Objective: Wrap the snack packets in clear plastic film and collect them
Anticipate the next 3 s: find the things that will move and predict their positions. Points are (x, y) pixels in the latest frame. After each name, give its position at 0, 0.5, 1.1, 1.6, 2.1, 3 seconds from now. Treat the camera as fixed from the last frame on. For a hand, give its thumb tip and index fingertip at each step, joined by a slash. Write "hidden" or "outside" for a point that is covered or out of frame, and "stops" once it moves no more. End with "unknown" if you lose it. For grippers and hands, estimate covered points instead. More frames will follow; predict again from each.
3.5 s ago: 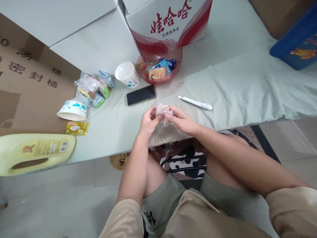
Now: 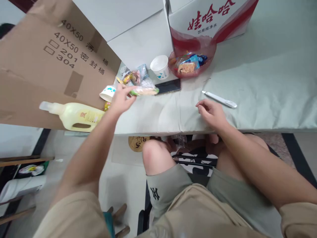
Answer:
clear snack packet with green ends: (145, 91) (185, 109) (183, 100) (186, 94) (179, 94) (181, 98)
white utility knife: (220, 100) (220, 100) (220, 100) (220, 100) (215, 96) (210, 93)
left hand: (136, 97)/(138, 88) (174, 106)/(175, 103) (185, 105)/(183, 92) (179, 96)/(175, 86) (178, 94)/(176, 91) (177, 96)/(172, 91)
right hand: (198, 108)/(195, 109) (201, 113)/(195, 106) (190, 102)/(190, 93) (195, 97)/(197, 95) (215, 98)/(216, 94) (209, 95)/(210, 91)

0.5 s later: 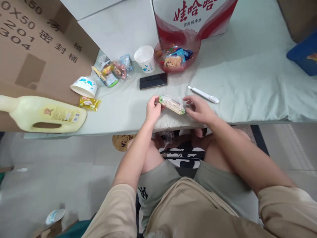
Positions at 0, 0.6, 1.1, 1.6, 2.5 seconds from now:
clear snack packet with green ends: (172, 105) (169, 95) (172, 90) (165, 90) (168, 94)
white utility knife: (204, 95) (204, 95) (204, 95) (199, 93) (195, 90)
left hand: (160, 103)/(162, 99) (172, 101)/(169, 88) (165, 91)/(161, 81) (164, 90)/(162, 87) (164, 92)/(159, 86)
right hand: (187, 109)/(182, 102) (177, 98)/(177, 89) (181, 93)/(183, 91) (199, 95)/(200, 91) (194, 92)/(195, 88)

